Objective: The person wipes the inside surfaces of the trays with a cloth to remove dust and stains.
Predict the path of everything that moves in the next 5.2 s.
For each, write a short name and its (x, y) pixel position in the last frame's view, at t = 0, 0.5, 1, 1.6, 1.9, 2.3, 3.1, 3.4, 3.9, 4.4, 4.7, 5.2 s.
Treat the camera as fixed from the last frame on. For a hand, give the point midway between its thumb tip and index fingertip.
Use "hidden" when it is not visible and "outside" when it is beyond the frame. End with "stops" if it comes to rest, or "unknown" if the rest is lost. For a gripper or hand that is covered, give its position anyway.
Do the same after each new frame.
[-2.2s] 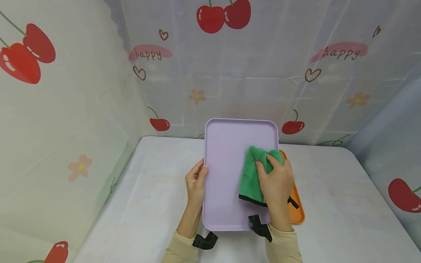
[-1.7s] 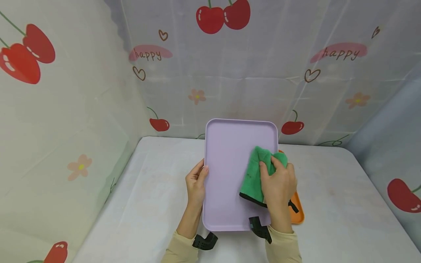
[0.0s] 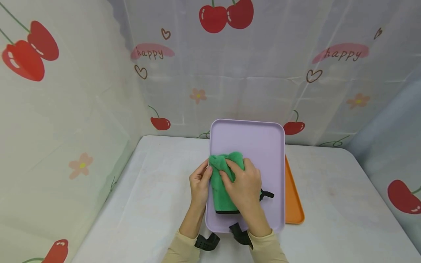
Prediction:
purple tray: (247, 176) (244, 175) (242, 174) (242, 174) (242, 174) (243, 173) (243, 174) (243, 174) (241, 172) stops
green cloth: (230, 182) (241, 182) (260, 182) (265, 184) (262, 184) (245, 184) (227, 188) (228, 188) (245, 189) (261, 188) (260, 188) (252, 189)
right hand: (225, 165) (238, 165) (263, 164) (270, 166) (267, 166) (247, 167) (223, 171) (224, 172) (243, 171) (265, 170) (266, 171) (256, 171)

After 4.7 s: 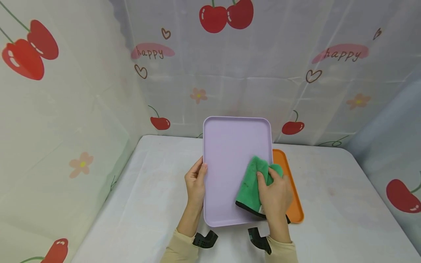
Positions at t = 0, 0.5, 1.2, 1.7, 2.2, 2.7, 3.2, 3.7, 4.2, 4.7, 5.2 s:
green cloth: (260, 188) (252, 189) (226, 196) (225, 196) (231, 197) (250, 195) (262, 193) (260, 194) (247, 198) (226, 205) (224, 206)
right hand: (266, 170) (256, 171) (223, 178) (219, 179) (227, 180) (248, 177) (265, 176) (265, 176) (250, 180) (222, 187) (219, 189)

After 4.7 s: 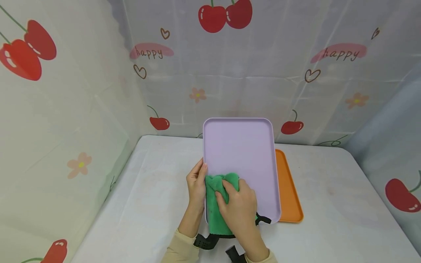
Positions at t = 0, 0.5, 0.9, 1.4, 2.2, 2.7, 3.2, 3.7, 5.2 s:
purple tray: (240, 172) (240, 171) (240, 171) (236, 169) (234, 168) (235, 168) (235, 167) (236, 168) (232, 166)
green cloth: (226, 205) (224, 205) (230, 205) (252, 203) (260, 202) (253, 205) (230, 213) (221, 217) (268, 212)
left hand: (208, 159) (207, 159) (206, 159) (203, 158) (202, 157) stops
right hand: (222, 187) (218, 189) (224, 189) (249, 186) (265, 183) (257, 186) (227, 194) (214, 201) (266, 193)

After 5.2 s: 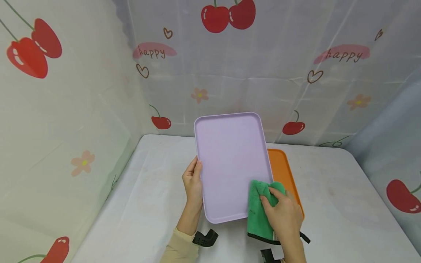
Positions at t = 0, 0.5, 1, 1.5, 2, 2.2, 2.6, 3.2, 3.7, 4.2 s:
green cloth: (269, 212) (260, 214) (255, 217) (234, 223) (222, 225) (222, 226) (222, 228) (229, 228) (250, 226) (276, 224)
right hand: (267, 193) (265, 195) (259, 199) (234, 203) (216, 209) (216, 210) (216, 211) (225, 211) (246, 207) (274, 205)

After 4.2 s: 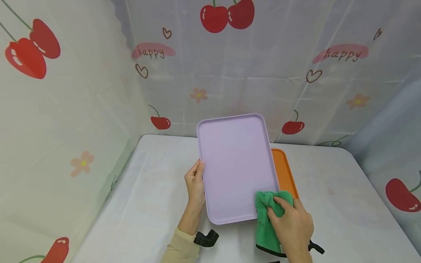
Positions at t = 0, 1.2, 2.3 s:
purple tray: (238, 167) (201, 169) (201, 178)
green cloth: (276, 223) (336, 204) (332, 207)
left hand: (205, 159) (175, 157) (180, 168)
right hand: (274, 204) (338, 186) (329, 191)

